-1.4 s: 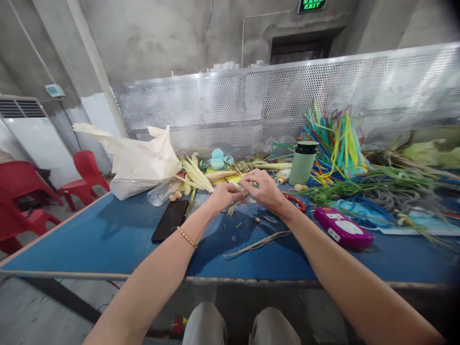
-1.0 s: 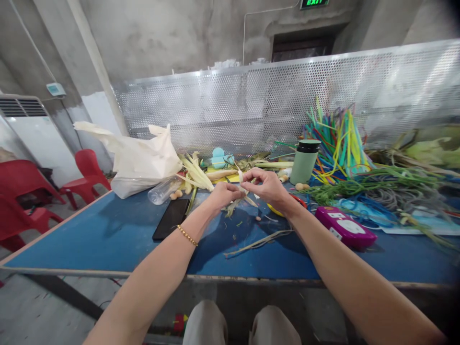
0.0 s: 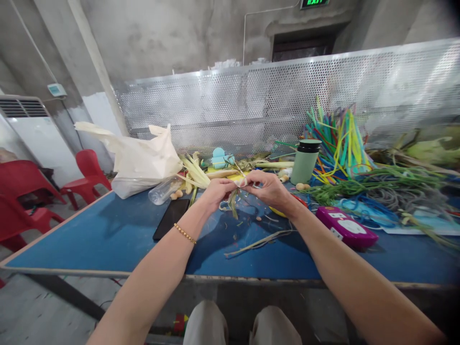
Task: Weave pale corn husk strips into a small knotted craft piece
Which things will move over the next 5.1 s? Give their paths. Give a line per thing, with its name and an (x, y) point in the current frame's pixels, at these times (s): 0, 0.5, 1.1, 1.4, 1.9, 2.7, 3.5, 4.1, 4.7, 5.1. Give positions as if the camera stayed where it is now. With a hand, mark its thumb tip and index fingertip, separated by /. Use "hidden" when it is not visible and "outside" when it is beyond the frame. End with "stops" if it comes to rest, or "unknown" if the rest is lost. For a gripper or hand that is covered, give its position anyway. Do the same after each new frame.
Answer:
small knotted corn husk piece: (239, 186) (239, 186) (239, 188) (237, 183) (236, 181) (229, 180) (234, 183) (234, 184) (238, 187) (239, 186)
left hand: (243, 186)/(236, 191) (242, 190)/(238, 191) (246, 187)/(240, 192) (240, 181)/(236, 188) (239, 180)/(234, 188) (234, 180)/(232, 186) (239, 183)/(236, 188) unknown
right hand: (241, 186)/(242, 189) (242, 187)/(244, 190) (241, 188)/(244, 192) (249, 179)/(245, 180) (241, 187)/(246, 195) (232, 193)/(229, 194) (238, 188)/(238, 189) (238, 190)/(238, 192) (239, 180)/(245, 182) (246, 180)/(248, 183)

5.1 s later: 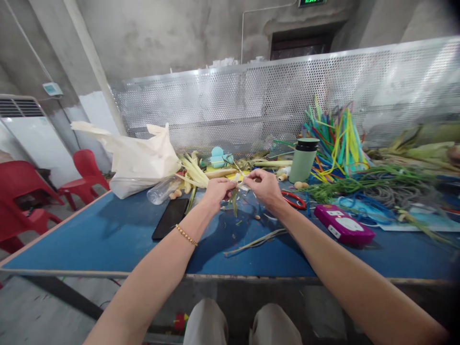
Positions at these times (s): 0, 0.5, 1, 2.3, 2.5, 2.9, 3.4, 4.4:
left hand: (240, 184)/(236, 188) (245, 184)/(239, 191) (246, 184)/(237, 192) (238, 183)/(233, 184) (239, 184)/(234, 184) (239, 189)/(236, 190) (246, 194)/(238, 195) (246, 187)/(238, 187)

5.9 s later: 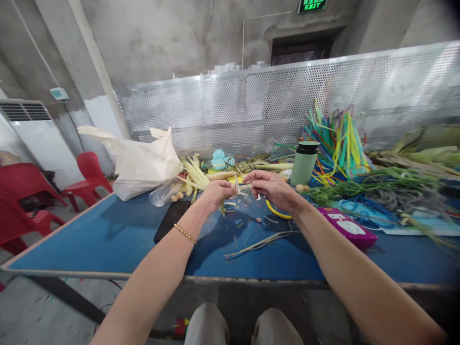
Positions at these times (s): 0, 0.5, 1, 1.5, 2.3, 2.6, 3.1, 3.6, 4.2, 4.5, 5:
left hand: (240, 194)/(235, 191) (240, 194)/(235, 191) (241, 194)/(236, 191) (243, 194)/(237, 191) (243, 197)/(237, 193) (243, 197)/(237, 193) (247, 198)/(238, 197) (244, 194)/(238, 190) (246, 197)/(242, 193) (248, 197)/(244, 193) (246, 184)/(243, 193)
right hand: (251, 185)/(246, 183) (247, 187)/(242, 183) (245, 180)/(243, 183) (240, 186)/(242, 188) (241, 190)/(244, 193) (240, 191)/(241, 191) (240, 194)/(238, 190) (243, 182)/(246, 184) (240, 187)/(244, 189) stops

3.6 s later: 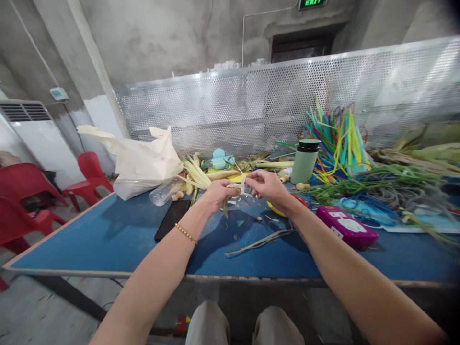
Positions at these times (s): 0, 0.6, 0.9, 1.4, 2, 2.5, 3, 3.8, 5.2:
left hand: (244, 193)/(238, 189) (246, 196)/(242, 192) (248, 196)/(245, 192) (246, 183)/(243, 191) (246, 187)/(242, 195) (248, 188)/(241, 190) (244, 186)/(238, 189) (242, 182)/(235, 187) (247, 187)/(237, 196)

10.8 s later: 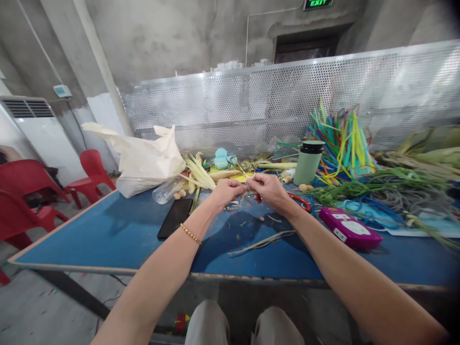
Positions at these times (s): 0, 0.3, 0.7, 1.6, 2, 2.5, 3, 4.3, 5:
right hand: (245, 181)/(251, 189) (246, 182)/(251, 191) (247, 182)/(253, 190) (244, 185)/(248, 191) (245, 186)/(249, 191) (251, 172)/(251, 180) (244, 185)/(243, 189) stops

